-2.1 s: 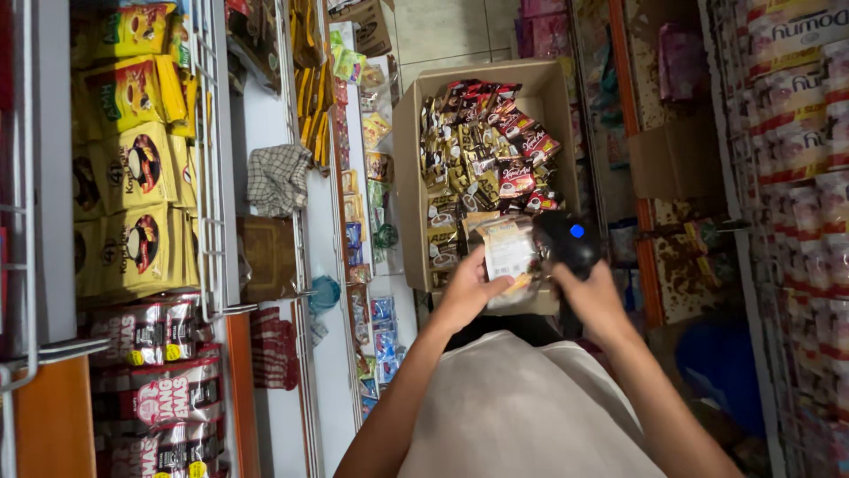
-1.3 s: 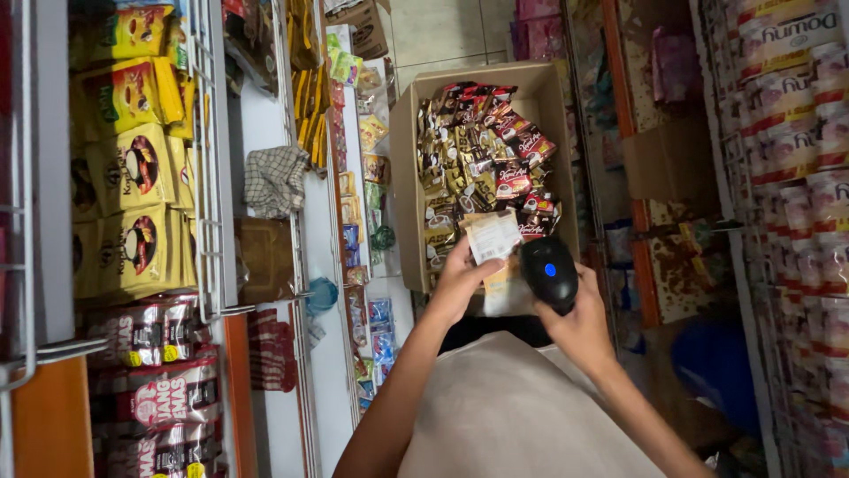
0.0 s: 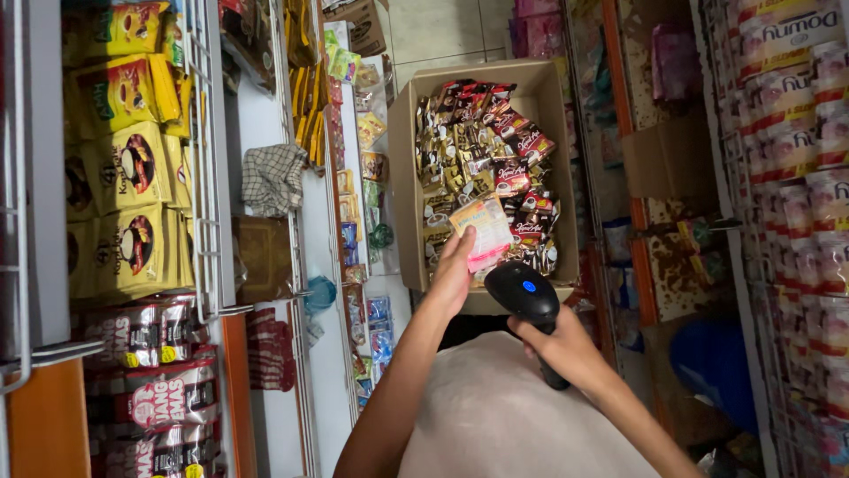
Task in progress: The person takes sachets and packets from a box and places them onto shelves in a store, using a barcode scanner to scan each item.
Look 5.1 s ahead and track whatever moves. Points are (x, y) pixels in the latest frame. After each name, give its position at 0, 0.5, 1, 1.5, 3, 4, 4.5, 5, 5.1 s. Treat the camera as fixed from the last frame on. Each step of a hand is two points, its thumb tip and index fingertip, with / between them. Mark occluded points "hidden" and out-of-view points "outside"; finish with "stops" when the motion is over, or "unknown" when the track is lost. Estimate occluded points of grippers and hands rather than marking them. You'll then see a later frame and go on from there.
black barcode scanner: (528, 305) (539, 300) (526, 292) (522, 287) hidden (525, 231) stops
white and orange strip of coffee sachets: (483, 234) (468, 251) (460, 264) (468, 265) (531, 225) (473, 197) (427, 214) (456, 234) (479, 222)
left hand: (470, 230)/(480, 221) (462, 252)/(470, 243) (452, 273)/(462, 270) (465, 273)/(472, 269) (505, 259)/(518, 226) (479, 201)/(471, 183) (393, 183)/(383, 160) (418, 195)/(404, 181) (442, 205)/(430, 193)
right hand: (515, 327)/(512, 327) (529, 296)/(525, 300) (532, 265)/(525, 270) (525, 268)/(518, 270) (539, 215)/(549, 202) (492, 291)/(489, 263) (504, 302)/(501, 289) (530, 257)/(540, 231) (533, 239)/(548, 212)

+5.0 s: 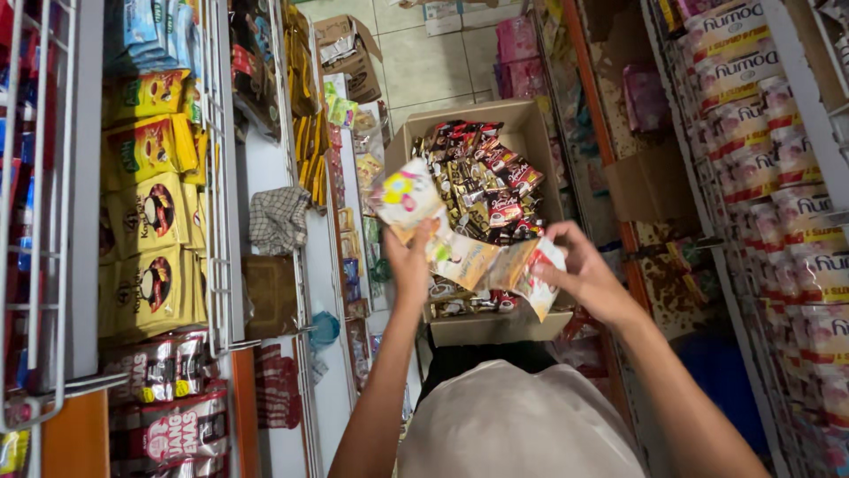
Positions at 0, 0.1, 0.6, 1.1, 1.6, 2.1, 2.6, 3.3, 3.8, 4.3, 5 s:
white and orange strip of coffee sachets: (464, 255) (485, 241) (513, 239) (489, 244) (461, 260) (463, 256) (489, 263) (444, 367) outside hidden hidden
left hand: (426, 222)/(412, 211) (450, 230)/(437, 219) (490, 259)/(490, 228) (495, 248)/(493, 233) (432, 221)/(433, 215) (450, 247)/(432, 233) (495, 264)/(469, 232) (459, 385)/(373, 343) outside unknown
right hand: (537, 269)/(544, 244) (537, 250)/(549, 224) (536, 201)/(551, 180) (497, 242)/(513, 206) (519, 312)/(525, 304) (536, 242)/(526, 240) (493, 280)/(501, 228) (488, 372)/(458, 366) outside unknown

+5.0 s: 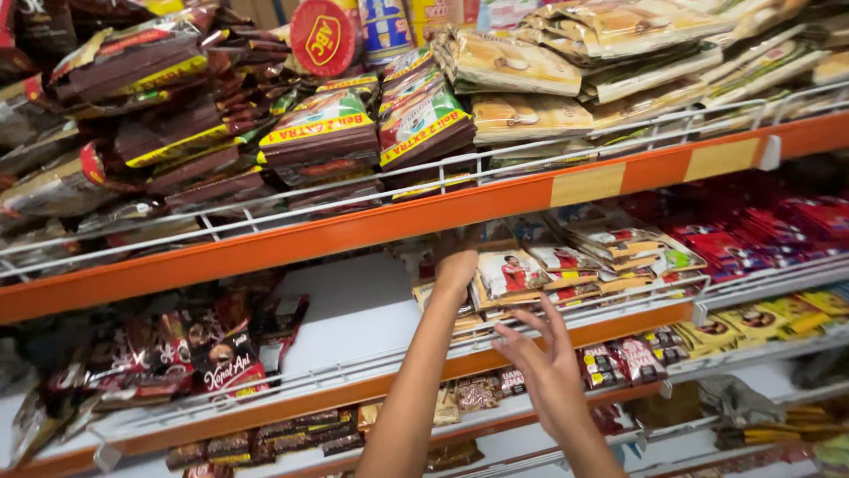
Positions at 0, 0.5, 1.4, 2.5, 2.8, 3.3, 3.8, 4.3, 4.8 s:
teal spray bottle with white nozzle: (755, 414) (755, 414) (755, 414) (613, 388) (613, 379) (602, 404) (537, 453) outside outside
red checked cloth: (609, 420) (609, 420) (609, 420) (609, 420) (609, 420) (609, 420) (586, 399) outside outside
left hand: (479, 223)/(454, 215) (466, 231)/(439, 242) (566, 469)/(580, 477) (584, 472)/(590, 469) (593, 454)/(585, 441) (600, 462)/(593, 450) outside outside outside
right hand: (518, 334)/(543, 298) (519, 370)/(527, 329) outside (590, 409)/(601, 407) (592, 421)/(609, 417) (600, 457)/(589, 442) (548, 394)/(555, 386) (515, 460)/(514, 467) outside

